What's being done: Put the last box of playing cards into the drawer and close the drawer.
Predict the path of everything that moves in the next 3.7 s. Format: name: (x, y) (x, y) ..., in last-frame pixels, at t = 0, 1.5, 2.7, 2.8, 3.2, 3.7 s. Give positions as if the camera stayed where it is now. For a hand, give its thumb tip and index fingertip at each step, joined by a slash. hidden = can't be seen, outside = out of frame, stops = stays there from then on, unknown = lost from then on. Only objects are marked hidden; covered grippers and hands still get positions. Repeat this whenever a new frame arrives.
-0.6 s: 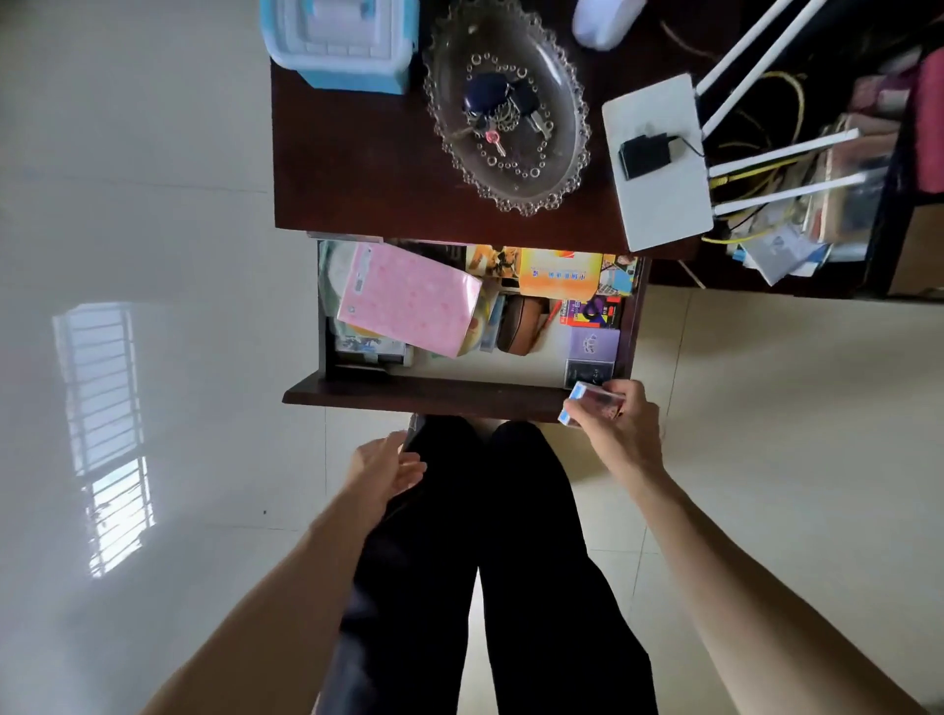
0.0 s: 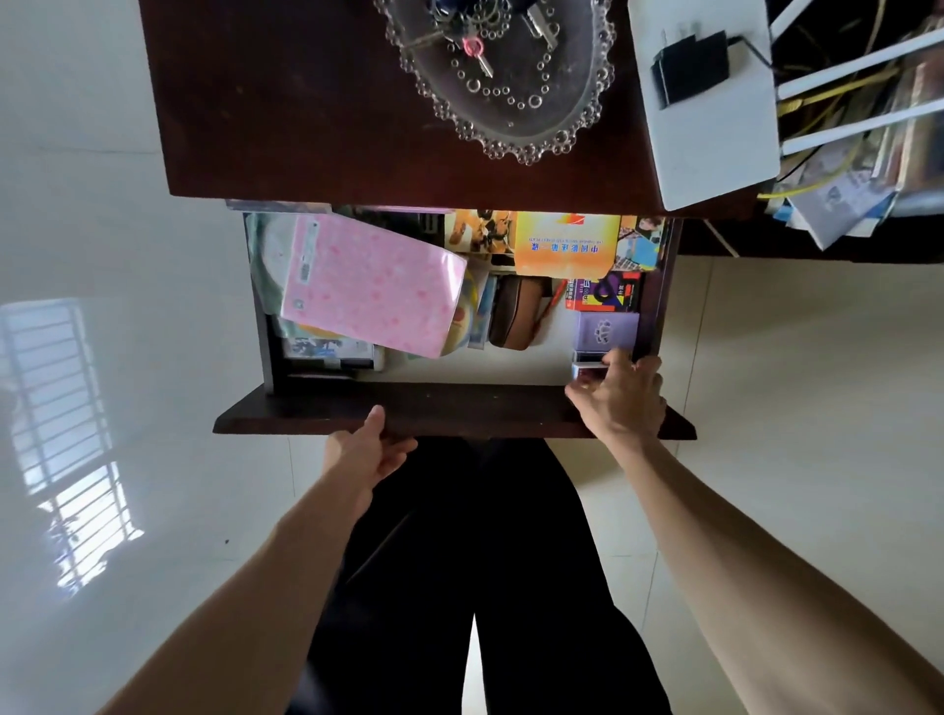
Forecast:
clear plastic box of playing cards: (593, 372) (621, 381) stops
dark wooden drawer: (457, 410) (466, 416) (472, 390) (470, 379) (472, 321) (473, 261)
left hand: (382, 410)/(393, 431) (347, 428)/(341, 425) (335, 417)/(320, 396) (332, 401)/(318, 383) (326, 333)/(309, 324) (319, 268)/(301, 263)
right hand: (570, 387)/(609, 369) (597, 429)/(589, 440) (609, 404)/(601, 405) (607, 395)/(599, 396) (616, 337)/(607, 335) (624, 275)/(611, 280)

